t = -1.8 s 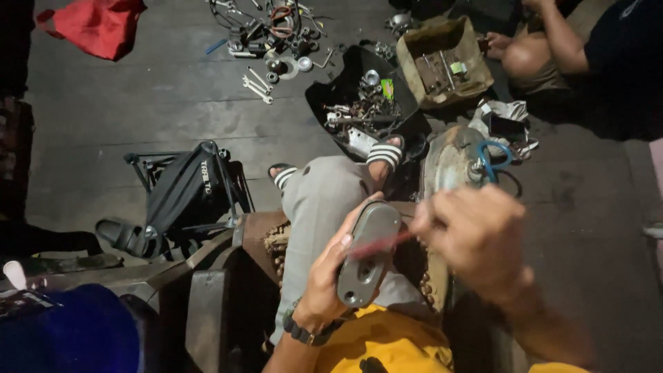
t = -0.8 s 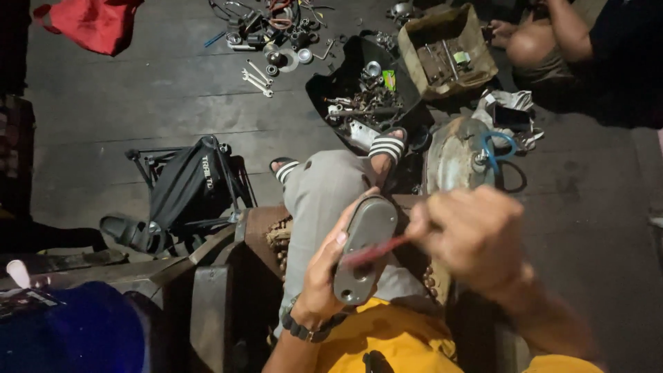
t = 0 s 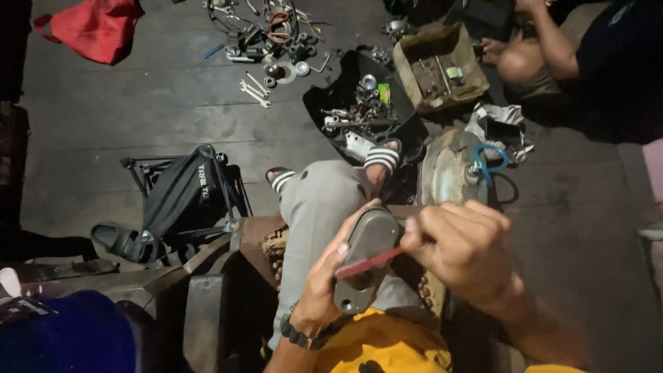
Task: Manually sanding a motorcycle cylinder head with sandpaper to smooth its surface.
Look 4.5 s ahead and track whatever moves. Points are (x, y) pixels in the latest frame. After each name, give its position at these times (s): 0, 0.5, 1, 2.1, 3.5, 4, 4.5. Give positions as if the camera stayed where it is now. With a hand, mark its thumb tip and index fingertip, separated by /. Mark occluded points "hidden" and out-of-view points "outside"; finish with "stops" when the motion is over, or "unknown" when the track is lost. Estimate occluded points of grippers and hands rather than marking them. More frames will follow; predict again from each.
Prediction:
red toothbrush: (381, 259) (394, 239) (389, 241) (390, 241) (402, 230) (405, 226) (401, 236)
right hand: (409, 215)/(432, 243) (418, 202)/(442, 226) (417, 199)/(442, 228) (420, 203)/(436, 220) (434, 190)/(453, 211) (437, 185)/(460, 215) (432, 193)/(449, 217)

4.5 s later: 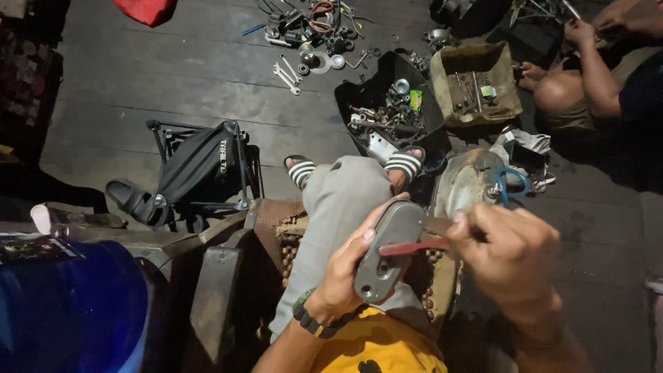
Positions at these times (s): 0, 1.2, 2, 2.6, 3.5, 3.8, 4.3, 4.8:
grey oval metal cover: (390, 252) (391, 254) (387, 252) (385, 253) (374, 238) (360, 233) (363, 238) (368, 239)
red toothbrush: (424, 246) (404, 263) (407, 259) (395, 270) (394, 264) (409, 212) (401, 221) (401, 221)
left hand: (374, 233)/(403, 197) (373, 236)/(406, 202) (371, 234)/(402, 199) (369, 235)/(403, 202) (352, 227)/(374, 196) (340, 217)/(364, 185) (346, 224)/(372, 186) (351, 225)/(375, 186)
right hand: (464, 209)/(476, 236) (433, 228)/(451, 247) (436, 227)/(457, 248) (423, 234)/(441, 249) (411, 234)/(440, 251) (432, 232)/(436, 214) (425, 242)/(420, 214) (432, 239)/(425, 219)

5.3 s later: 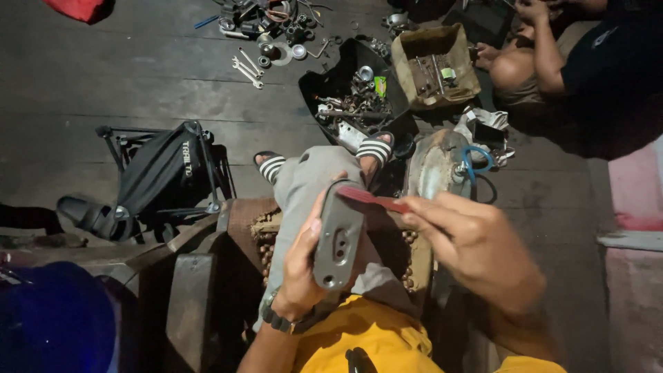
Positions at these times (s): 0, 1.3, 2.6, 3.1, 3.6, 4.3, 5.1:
red toothbrush: (382, 202) (396, 212) (379, 242) (381, 241) (381, 238) (375, 249) (390, 223)
left hand: (317, 223)/(343, 182) (316, 229)/(335, 186) (320, 231)/(344, 191) (325, 231)/(348, 191) (326, 228)/(352, 184) (325, 229)/(348, 188) (331, 228)/(359, 184)
right hand: (410, 224)/(403, 202) (431, 232)/(422, 211) (423, 261)/(405, 232) (434, 258)/(405, 230) (431, 258)/(407, 226) (426, 268)/(404, 237) (435, 244)/(418, 216)

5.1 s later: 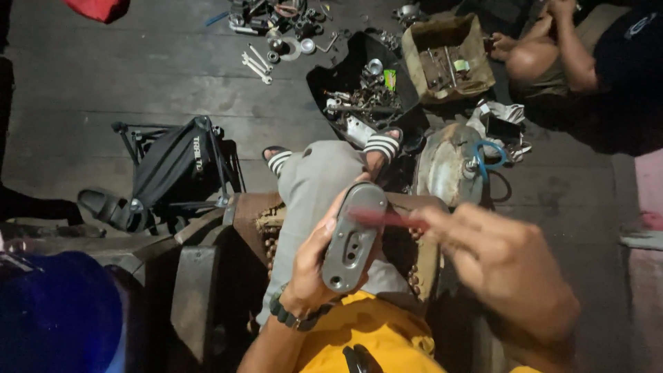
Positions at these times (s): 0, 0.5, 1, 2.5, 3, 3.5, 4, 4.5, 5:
grey oval metal cover: (354, 237) (365, 239) (360, 236) (356, 226) (353, 240) (350, 237) (347, 243) (339, 242) (337, 242)
red toothbrush: (395, 220) (402, 215) (390, 208) (384, 192) (364, 202) (351, 207) (342, 215) (344, 229) (348, 234)
left hand: (334, 223)/(364, 180) (346, 225)/(375, 176) (341, 220)/(368, 178) (320, 205)/(352, 181) (313, 204)/(341, 184) (308, 203)/(357, 199) (308, 204)/(335, 188) (299, 205)/(328, 187) (297, 204)/(325, 183)
right hand: (441, 241)/(423, 212) (446, 241)/(433, 208) (432, 235)/(420, 208) (413, 156)/(417, 166) (387, 158)/(403, 173) (370, 160)/(388, 176) (362, 167)/(383, 184) (363, 178)/(378, 190) (367, 185)/(383, 195)

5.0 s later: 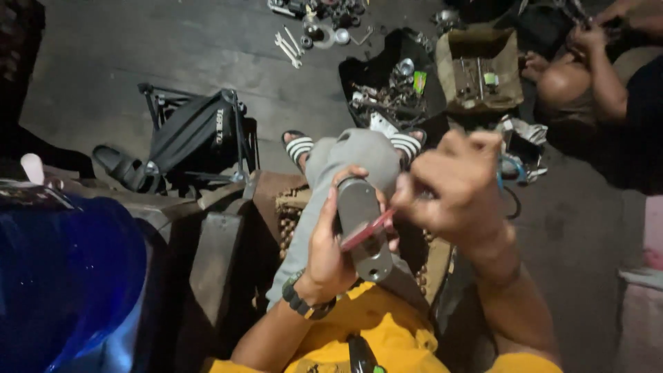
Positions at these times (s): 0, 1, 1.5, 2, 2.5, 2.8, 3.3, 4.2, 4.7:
grey oval metal cover: (364, 230) (362, 225) (360, 219) (354, 216) (347, 211) (345, 208) (344, 212) stops
red toothbrush: (377, 224) (383, 231) (383, 237) (377, 249) (381, 246) (388, 234) (387, 244) (395, 240) (397, 239)
left hand: (331, 185)/(361, 170) (330, 182)/(358, 165) (329, 178)/(358, 161) (321, 177)/(350, 159) (309, 168)/(338, 149) (306, 166)/(334, 146) (307, 169)/(335, 150) (308, 172)/(337, 152) (310, 173)/(338, 154)
right hand: (405, 178)/(421, 191) (416, 181)/(430, 199) (408, 188)/(425, 205) (400, 196)/(417, 212) (404, 193)/(418, 210) (415, 190)/(434, 203) (415, 191)/(432, 215) (429, 191)/(443, 215) (432, 190)/(447, 213)

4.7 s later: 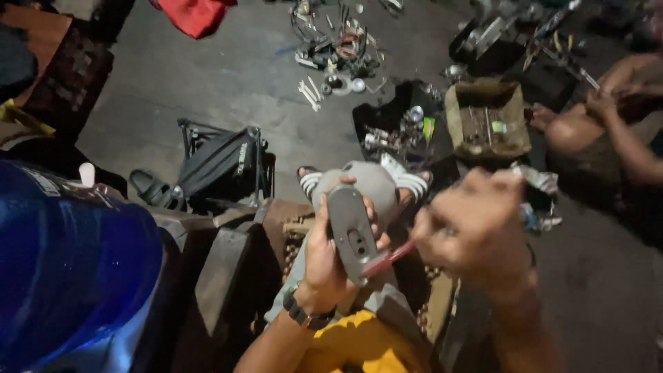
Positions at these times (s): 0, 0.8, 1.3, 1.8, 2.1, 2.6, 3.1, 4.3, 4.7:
grey oval metal cover: (352, 235) (361, 235) (362, 238) (369, 240) (370, 243) (377, 255) (395, 270) (405, 269) (397, 249)
red toothbrush: (397, 255) (390, 265) (396, 254) (401, 257) (395, 272) (400, 273) (423, 273) (426, 280) (437, 228)
left hand: (324, 196)/(348, 181) (329, 196)/(357, 182) (332, 196)/(361, 183) (339, 198)/(366, 184) (342, 205)/(368, 187) (347, 209)/(380, 194) (373, 218)/(408, 210) (391, 221)/(427, 211) (382, 199)/(416, 188)
right hand: (428, 212)/(441, 232) (416, 219)/(426, 234) (424, 211)/(435, 229) (428, 214)/(437, 231) (420, 225)/(429, 236) (424, 222)/(439, 236) (445, 230)/(464, 235) (443, 235)/(458, 243) (459, 185)/(479, 199)

